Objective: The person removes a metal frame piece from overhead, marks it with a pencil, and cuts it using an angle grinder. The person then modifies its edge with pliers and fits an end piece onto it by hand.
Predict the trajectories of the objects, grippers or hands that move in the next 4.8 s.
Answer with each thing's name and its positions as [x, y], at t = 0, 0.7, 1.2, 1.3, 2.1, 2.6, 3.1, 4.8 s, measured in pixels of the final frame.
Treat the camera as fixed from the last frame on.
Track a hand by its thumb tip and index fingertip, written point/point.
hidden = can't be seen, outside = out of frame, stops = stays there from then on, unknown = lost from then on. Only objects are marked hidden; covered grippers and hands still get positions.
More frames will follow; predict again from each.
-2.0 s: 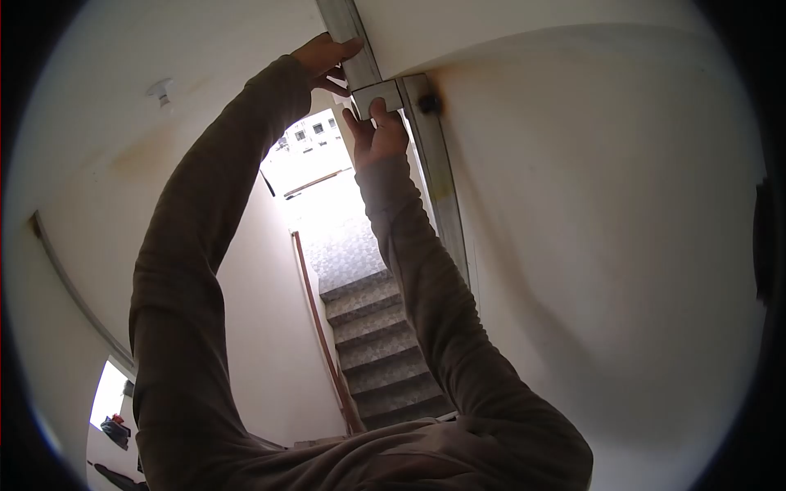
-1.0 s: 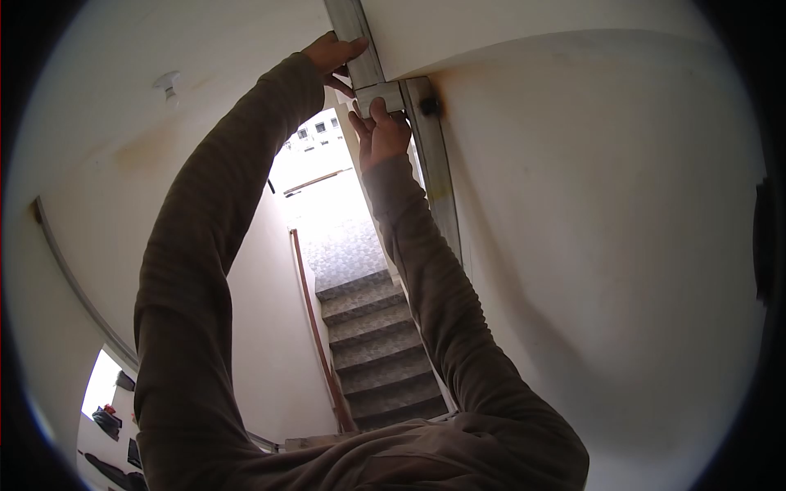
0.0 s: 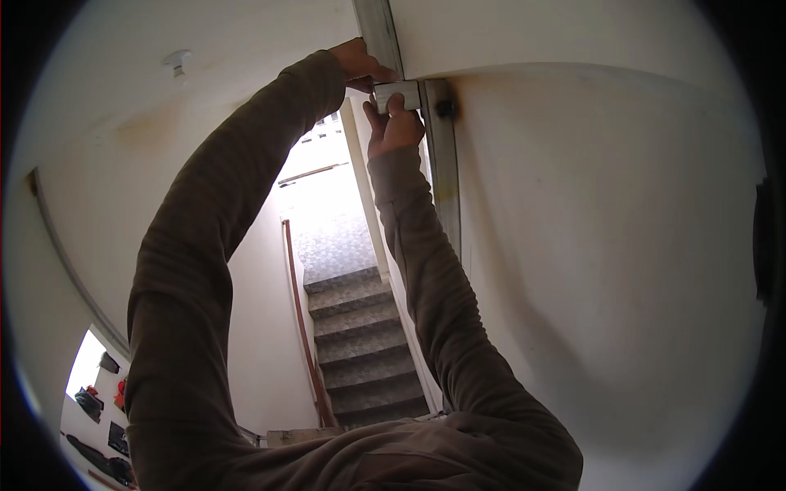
left hand: [392, 74]/[383, 65] [390, 83]/[382, 64] [394, 85]/[389, 58] [394, 84]/[387, 55] [386, 86]/[383, 58] [391, 86]/[383, 73] [395, 80]/[386, 64] [401, 87]/[393, 53]
right hand: [399, 95]/[392, 97] [398, 96]/[397, 98] [396, 101]/[389, 102] [396, 101]/[389, 101] [396, 101]/[391, 101] [388, 109]/[384, 106] [388, 107]/[385, 106] [402, 186]/[399, 170]

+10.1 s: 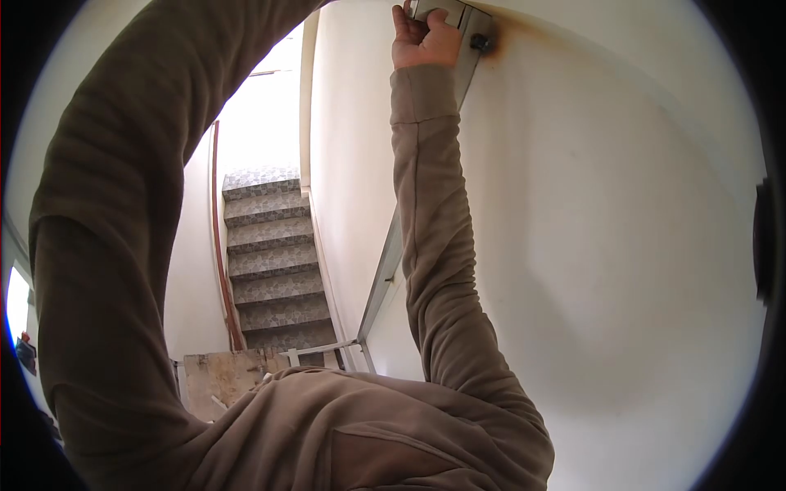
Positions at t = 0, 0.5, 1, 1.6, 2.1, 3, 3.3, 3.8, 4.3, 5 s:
long metal channel: hidden hidden [197, 252] [185, 432] [181, 401] [225, 368] [228, 367] stops
short metal end piece: hidden hidden [330, 279] [342, 343] [289, 362] [262, 339] [257, 340] [254, 334] [253, 337] [246, 339]

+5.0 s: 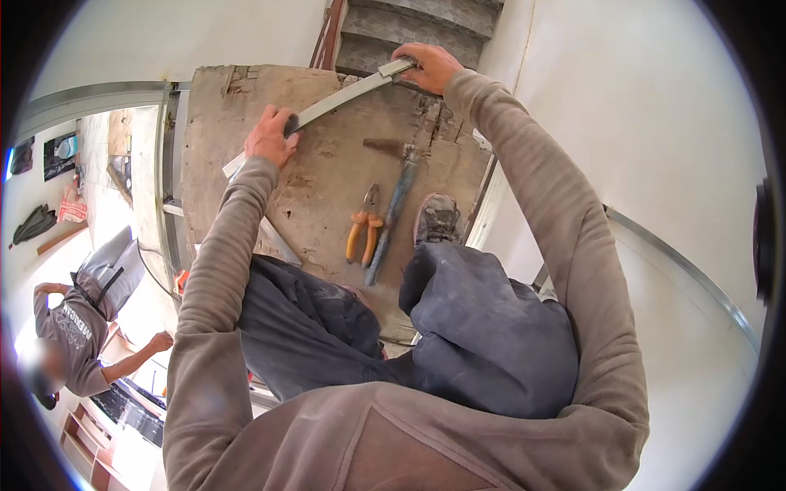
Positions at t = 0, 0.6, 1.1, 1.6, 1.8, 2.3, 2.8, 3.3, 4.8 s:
blue pencil: hidden hidden hidden hidden hidden [293, 46] [313, 35] [316, 39] [337, 60]
left hand: [298, 133]/[292, 117] [301, 130]/[296, 115] [300, 130]/[296, 115] [301, 130]/[296, 114] [280, 87]/[283, 84] [246, 73]/[256, 64] [304, 70]/[313, 66] [353, 57]/[350, 56] [371, 68]/[367, 66]

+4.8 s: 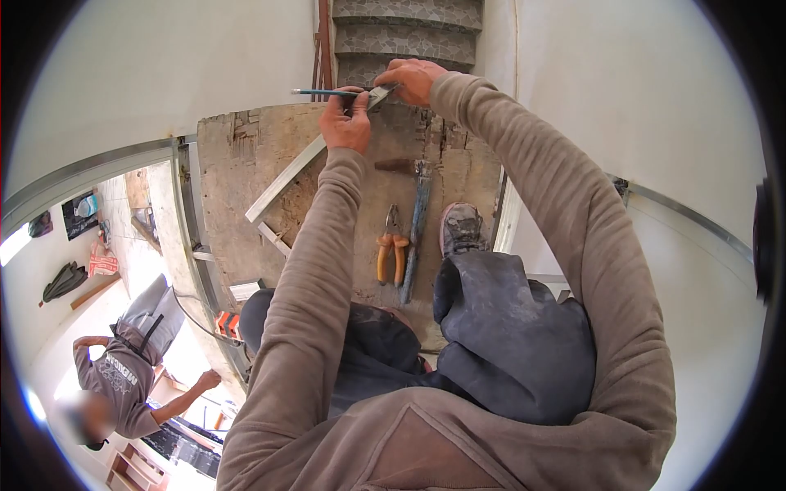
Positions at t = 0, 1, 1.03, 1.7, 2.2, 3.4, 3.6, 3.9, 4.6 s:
long metal channel: [313, 149] [319, 143] [326, 138] [311, 149] [313, 150] [314, 149] [313, 149] [308, 158] [299, 166]
blue pencil: [329, 92] [316, 103] [326, 110] [418, 68] [417, 65] [419, 69] [434, 56] [390, 101] [271, 266]
left hand: [364, 94]/[360, 92] [316, 142]/[317, 135] [319, 150]/[319, 143] [314, 165]/[308, 141] [312, 166]/[310, 146] [312, 167]/[312, 147] [313, 167]/[310, 147] [309, 162]/[297, 141] [285, 271]/[274, 268]
right hand: [399, 92]/[377, 84] [356, 214]/[352, 191] [355, 214]/[349, 188] [392, 70]/[385, 72] [386, 80]/[382, 82] [388, 89]/[387, 91] [397, 68]/[393, 70] [381, 145]/[389, 143] [391, 190]/[396, 184]

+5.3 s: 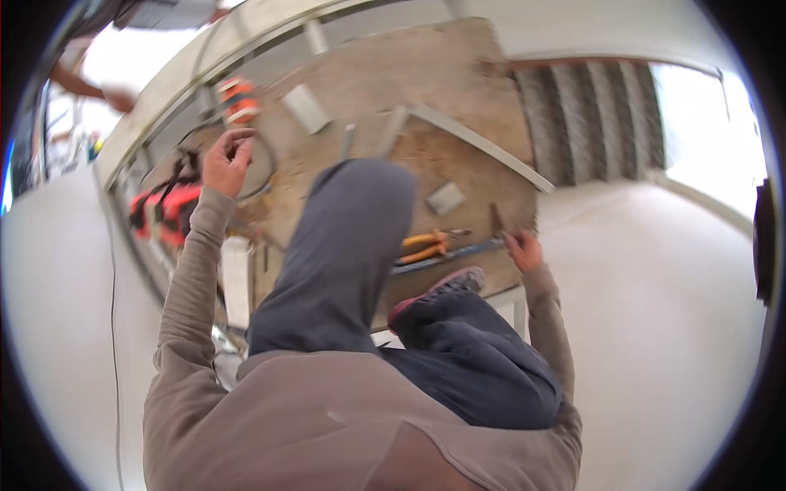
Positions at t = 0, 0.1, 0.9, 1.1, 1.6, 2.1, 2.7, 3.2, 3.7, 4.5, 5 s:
long metal channel: [486, 146] [486, 146] [473, 147] [494, 146] [495, 137] [485, 148] [485, 148] [485, 148] [485, 148] [502, 140] [496, 148]
left hand: [252, 142]/[255, 132] [337, 122]/[337, 108] [462, 161]/[453, 135] [491, 162]/[484, 138] [482, 161]/[474, 138] [478, 90]/[453, 74] [240, 14]/[230, 11] [375, 142]/[376, 116] [387, 121]/[386, 110] [487, 148]/[481, 142] [503, 138]/[491, 127]
right hand: [507, 236]/[510, 240] [505, 226]/[510, 227] [475, 241]/[484, 226] [516, 276]/[521, 261] [583, 352]/[584, 346] [598, 347]/[600, 340] [588, 314]/[597, 298] [577, 324]/[582, 308] [590, 325]/[594, 311] [591, 327]/[592, 314] [587, 316]/[593, 297]

